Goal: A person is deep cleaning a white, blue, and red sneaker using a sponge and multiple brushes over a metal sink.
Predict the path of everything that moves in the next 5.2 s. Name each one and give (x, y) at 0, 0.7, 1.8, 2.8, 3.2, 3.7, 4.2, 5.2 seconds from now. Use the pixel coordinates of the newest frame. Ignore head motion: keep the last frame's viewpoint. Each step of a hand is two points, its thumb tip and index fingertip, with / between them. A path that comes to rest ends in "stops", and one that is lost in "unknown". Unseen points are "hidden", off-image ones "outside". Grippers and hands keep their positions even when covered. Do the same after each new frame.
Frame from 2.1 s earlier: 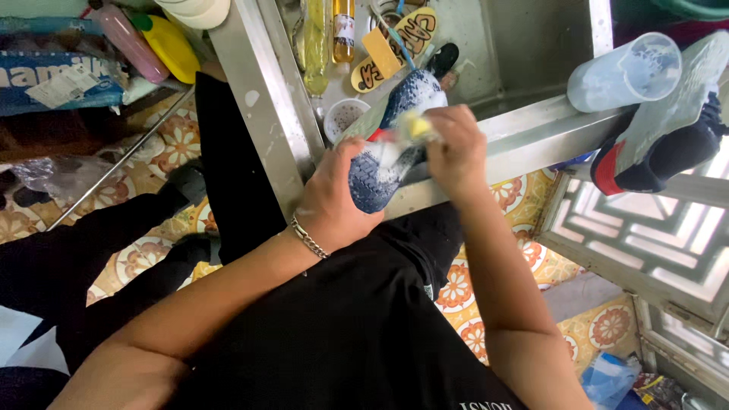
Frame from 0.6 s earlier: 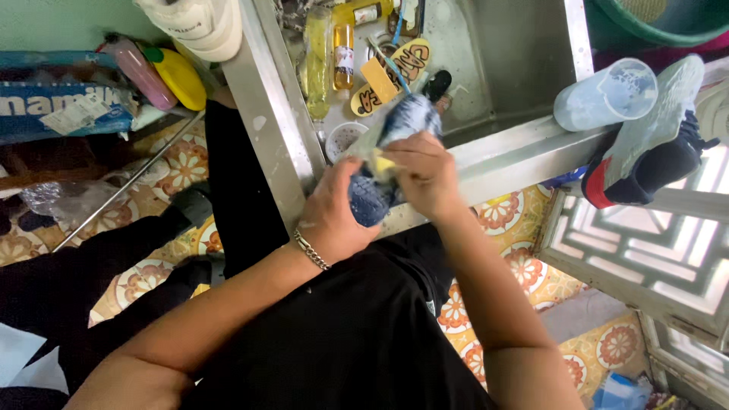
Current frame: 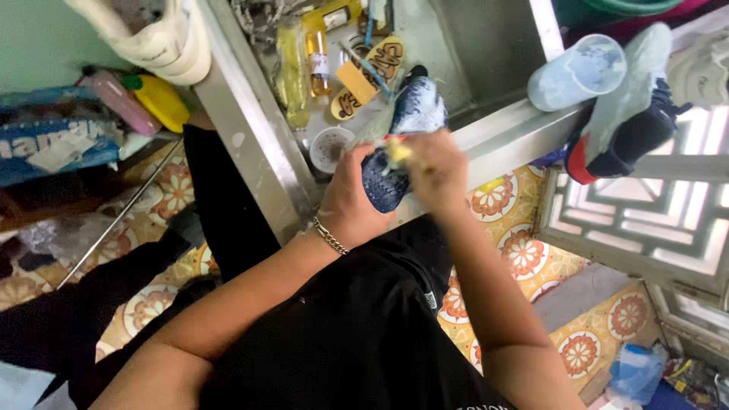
white, blue and red sneaker: (402, 139) (409, 141) (406, 133) (406, 140) (406, 143) (401, 149) (374, 170) (369, 172)
yellow sponge: (398, 151) (392, 185) (374, 176) (388, 187) (442, 144) (391, 180) (410, 141) (384, 133)
left hand: (389, 200)/(371, 147) (398, 195)/(381, 152) (394, 201)/(375, 151) (393, 187)/(367, 146) (390, 193)/(371, 146) (382, 201)/(364, 153) (353, 221)/(335, 166) (356, 223)/(334, 172)
right hand: (407, 149)/(408, 152) (404, 181)/(399, 185) (389, 170)/(383, 165) (397, 183)/(393, 179) (434, 157)/(428, 161) (405, 174)/(401, 173) (417, 149)/(414, 149) (411, 129)/(410, 140)

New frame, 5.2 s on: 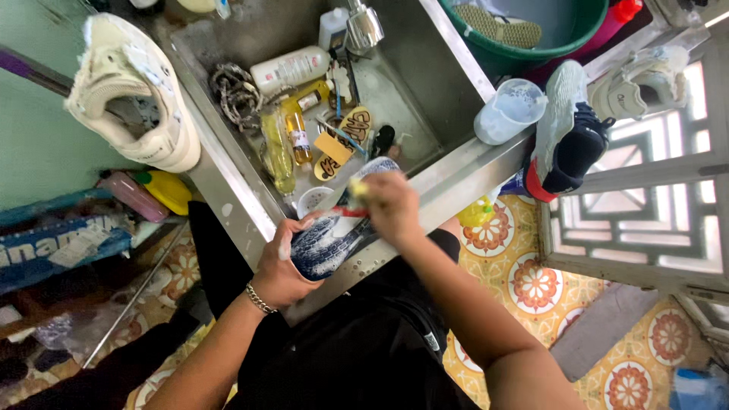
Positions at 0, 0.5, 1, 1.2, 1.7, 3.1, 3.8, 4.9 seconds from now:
white, blue and red sneaker: (342, 222) (348, 221) (351, 205) (355, 200) (353, 203) (351, 198) (354, 195) (341, 168)
yellow sponge: (358, 188) (394, 171) (364, 206) (340, 231) (366, 194) (330, 251) (318, 255) hidden
left hand: (338, 270)/(311, 226) (339, 272)/(315, 226) (349, 250)/(315, 222) (349, 244)/(319, 214) (350, 246)/(323, 212) (348, 248)/(318, 216) (344, 251)/(320, 231) (333, 225)/(336, 222)
right hand: (380, 181)/(381, 191) (390, 179)/(388, 176) (373, 209)/(366, 210) (357, 219)/(351, 221) (371, 195)/(366, 194) (350, 244)/(343, 244) (332, 245)/(328, 247) (401, 137)/(366, 137)

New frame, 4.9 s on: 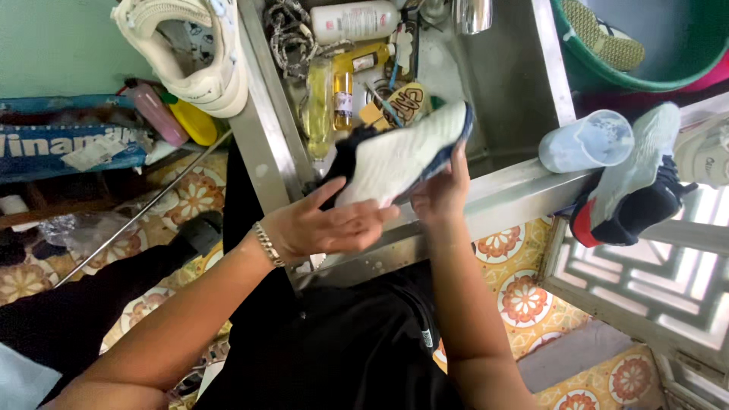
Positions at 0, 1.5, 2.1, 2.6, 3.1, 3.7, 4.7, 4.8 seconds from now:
white, blue and red sneaker: (393, 159) (304, 193) (292, 184) (297, 191) (334, 187) (364, 192) (364, 195) (356, 203)
black oval scrub brush: hidden (427, 129) (380, 188) (419, 176) (468, 161) (385, 206) (351, 214) (408, 181)
left hand: (373, 223)/(378, 221) (268, 203)/(283, 192) (209, 184)/(274, 168) (212, 189)/(273, 169) (347, 220)/(327, 186) (411, 236)/(399, 231) (388, 266)/(373, 260) (397, 244)/(377, 249)
right hand: (466, 140)/(423, 126) (405, 152)/(417, 154) (389, 186)/(385, 177) (341, 175)/(342, 166) (475, 209)/(486, 174) (412, 227)/(415, 232) (392, 237)/(387, 233) (423, 210)/(423, 208)

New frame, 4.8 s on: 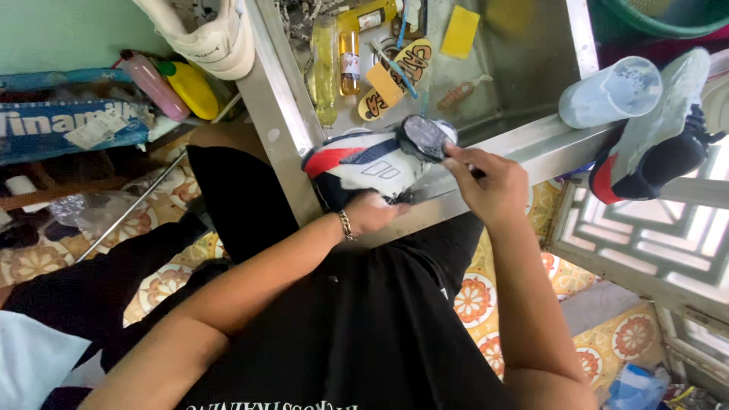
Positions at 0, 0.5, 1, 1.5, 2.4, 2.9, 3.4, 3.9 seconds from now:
white, blue and red sneaker: (370, 165) (377, 154) (374, 157) (372, 156) (374, 161) (379, 149) (369, 174) (372, 173)
black oval scrub brush: (427, 138) (359, 178) (448, 134) (393, 166) (448, 136) (414, 155) (412, 153) (458, 139)
left hand: (413, 205)/(392, 211) (406, 220)/(392, 201) (409, 208)/(389, 213) (398, 211)/(390, 206) (406, 205)/(398, 196) (414, 195)/(408, 168) (375, 183)/(388, 169) (365, 163)/(382, 155)
right hand: (443, 167)/(443, 165) (413, 191)/(411, 191) (461, 166)/(456, 168) (432, 187)/(433, 194) (455, 166)/(455, 167) (437, 181)/(437, 183) (441, 180)/(440, 182) (459, 173)/(457, 177)

